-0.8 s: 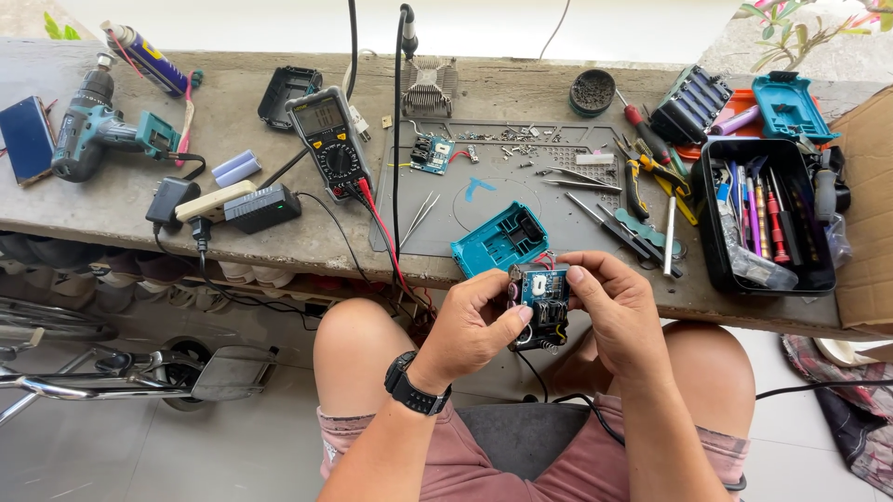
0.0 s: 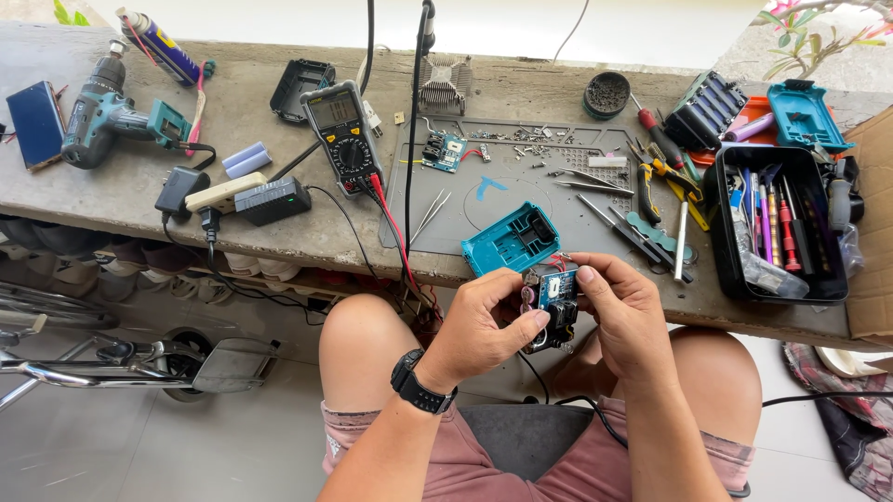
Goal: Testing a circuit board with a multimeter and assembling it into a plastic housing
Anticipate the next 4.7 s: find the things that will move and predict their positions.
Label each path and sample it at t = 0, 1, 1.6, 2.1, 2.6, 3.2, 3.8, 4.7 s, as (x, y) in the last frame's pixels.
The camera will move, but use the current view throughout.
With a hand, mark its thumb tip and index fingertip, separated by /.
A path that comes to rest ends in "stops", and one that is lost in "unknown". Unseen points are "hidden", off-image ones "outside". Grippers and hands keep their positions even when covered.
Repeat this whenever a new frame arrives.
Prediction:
battery pack with blue circuit board: (553, 304) (540, 269) (560, 244) (549, 248) (563, 243) (659, 243) (645, 252) (591, 260)
black plastic housing shell: (301, 89) (301, 89) (301, 89) (314, 88) (256, 36) (526, 290) (527, 287) (489, 290)
left hand: (541, 312)/(537, 298) (521, 282)/(514, 258) (274, 95)/(279, 101) (277, 97)/(273, 103) (207, 40)/(212, 42) (502, 270)/(512, 254) (505, 337)/(531, 239) (444, 284)/(523, 250)
right hand: (580, 267)/(569, 255) (572, 280)/(552, 251) (592, 261)/(576, 241) (575, 258)/(564, 240) (598, 250)/(578, 238) (689, 254)/(669, 235) (682, 261)/(659, 239) (648, 268)/(603, 238)

